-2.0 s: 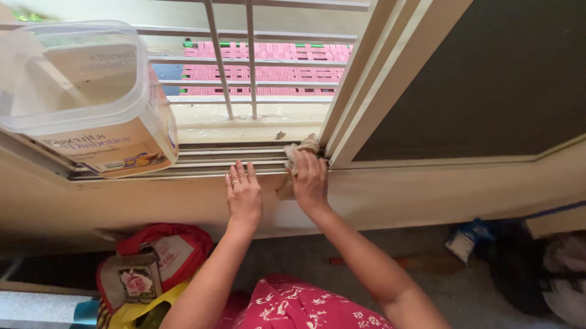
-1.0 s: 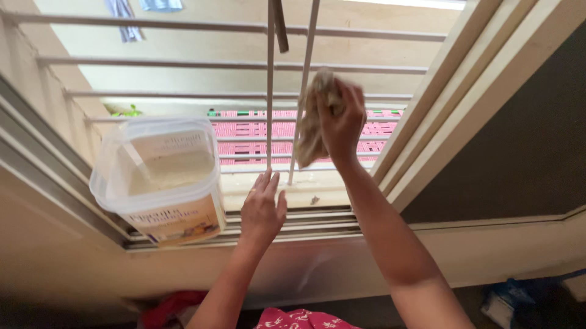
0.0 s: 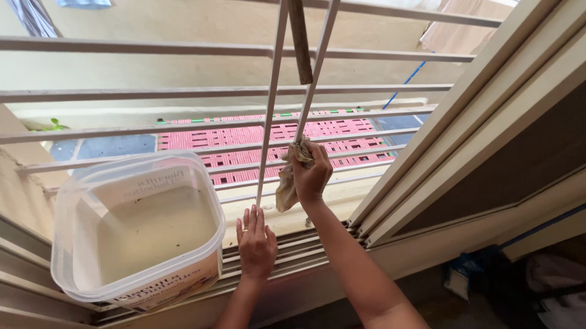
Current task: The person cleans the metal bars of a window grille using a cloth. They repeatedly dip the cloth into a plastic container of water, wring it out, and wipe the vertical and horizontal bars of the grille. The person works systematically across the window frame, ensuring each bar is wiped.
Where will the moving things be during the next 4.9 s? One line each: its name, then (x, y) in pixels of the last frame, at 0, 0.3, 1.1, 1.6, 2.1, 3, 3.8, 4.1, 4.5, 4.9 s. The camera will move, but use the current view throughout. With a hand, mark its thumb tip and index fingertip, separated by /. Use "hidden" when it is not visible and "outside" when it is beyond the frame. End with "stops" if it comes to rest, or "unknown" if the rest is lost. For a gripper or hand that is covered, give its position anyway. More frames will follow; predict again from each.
beige cleaning cloth: (292, 172) (290, 182) (281, 205) (278, 151) (263, 146) (267, 217) (278, 208) (271, 207) (272, 209) (261, 196)
right hand: (291, 149)/(303, 147) (287, 161)/(300, 161) (275, 194)/(288, 194) (281, 126)/(294, 117) (265, 114)/(264, 107) (262, 211)/(258, 202) (293, 196)/(286, 177) (289, 195)/(280, 179) (288, 192)/(286, 181) (257, 188)/(263, 165)

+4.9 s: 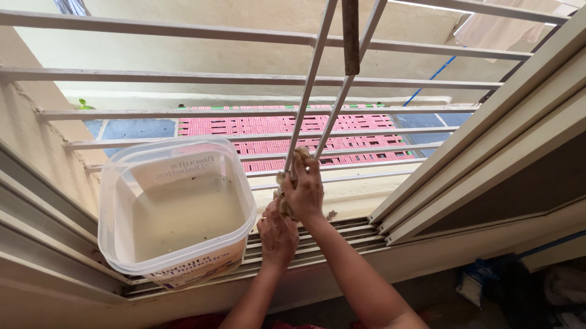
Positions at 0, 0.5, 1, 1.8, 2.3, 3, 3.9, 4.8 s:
beige cleaning cloth: (289, 183) (291, 189) (291, 188) (294, 178) (294, 194) (297, 185) (294, 191) (295, 199)
left hand: (289, 219)/(276, 198) (289, 219)/(277, 199) (289, 218)/(276, 199) (289, 218)/(275, 199) (283, 217)/(269, 200) (281, 218)/(268, 199) (293, 219)/(292, 193) (291, 193)/(288, 188)
right hand: (286, 174)/(294, 152) (297, 181)/(299, 151) (299, 162)/(298, 157) (287, 183)/(294, 159) (297, 210)/(290, 185) (297, 208)/(288, 186) (297, 196)/(294, 187) (337, 213)/(333, 213)

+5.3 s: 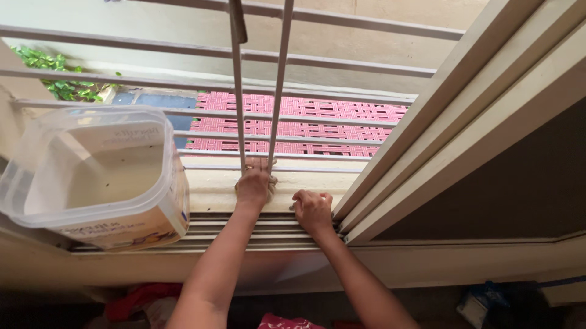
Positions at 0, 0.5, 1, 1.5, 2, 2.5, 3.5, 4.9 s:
beige cleaning cloth: (266, 180) (258, 191) (260, 158) (263, 180) (262, 150) (270, 134) (265, 97) (278, 81)
left hand: (272, 178)/(261, 160) (250, 196)/(250, 181) (269, 168)/(258, 145) (265, 186)/(258, 163) (269, 156)/(260, 134) (267, 125)/(257, 98) (269, 95)/(262, 74) (275, 57)/(260, 52)

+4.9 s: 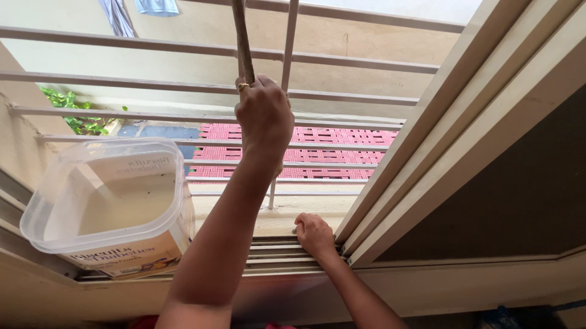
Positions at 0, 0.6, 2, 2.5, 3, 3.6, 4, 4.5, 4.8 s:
beige cleaning cloth: (279, 114) (275, 133) (278, 79) (278, 121) (287, 128) (283, 90) (271, 109) (274, 114) (280, 108)
left hand: (276, 94)/(263, 90) (274, 133)/(275, 111) (286, 67)/(263, 40) (285, 108)/(272, 83) (277, 83)/(225, 66) (231, 55)/(203, 21) (238, 62)/(223, 53) (229, 57)/(226, 57) (222, 57)/(226, 60)
right hand: (300, 222)/(299, 223) (299, 225)/(299, 225) (298, 223)/(298, 223) (302, 202)/(299, 201) (298, 108)/(299, 94) (303, 51)/(309, 41) (253, 73)/(258, 67) (273, 102)/(275, 69) (284, 55)/(291, 18)

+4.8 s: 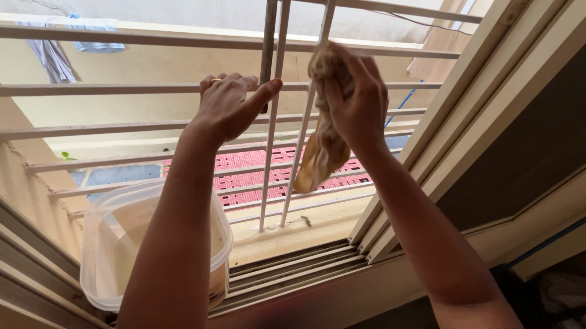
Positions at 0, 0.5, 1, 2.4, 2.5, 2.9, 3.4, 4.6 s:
beige cleaning cloth: (325, 123) (312, 117) (306, 152) (316, 29) (312, 32) (310, 62) (300, 103) (305, 200)
left hand: (275, 85)/(257, 88) (272, 90)/(258, 87) (275, 87)/(255, 86) (275, 92)/(257, 90) (276, 93)/(256, 89) (272, 93)/(254, 92) (274, 90)/(258, 88) (291, 198)/(281, 172)
right hand: (325, 77)/(333, 47) (294, 53)/(297, 50) (294, 95)/(301, 81) outside outside outside (314, 57)/(324, 55) (303, 170)/(302, 156)

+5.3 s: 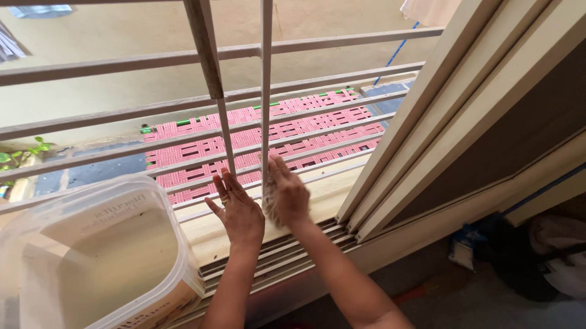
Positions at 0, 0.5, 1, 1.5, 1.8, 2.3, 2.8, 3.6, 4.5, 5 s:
beige cleaning cloth: (274, 199) (309, 190) (310, 191) (310, 192) (310, 194) (311, 194) (306, 198) (327, 157) (335, 122) (270, 162)
left hand: (245, 200)/(225, 173) (249, 198)/(227, 173) (256, 205)/(226, 174) (256, 206)/(225, 174) (255, 207)/(225, 173) (256, 208)/(227, 174) (248, 212)/(232, 175) (245, 209)/(223, 174) (242, 206)/(221, 176) (239, 205)/(220, 176)
right hand: (276, 170)/(268, 158) (333, 166)/(345, 150) (297, 171)/(295, 163) (338, 171)/(354, 161) (332, 170)/(339, 164) (278, 194)/(272, 190) (315, 188)/(320, 171) (335, 129)/(333, 115) (345, 104)/(349, 91) (271, 138)/(266, 118)

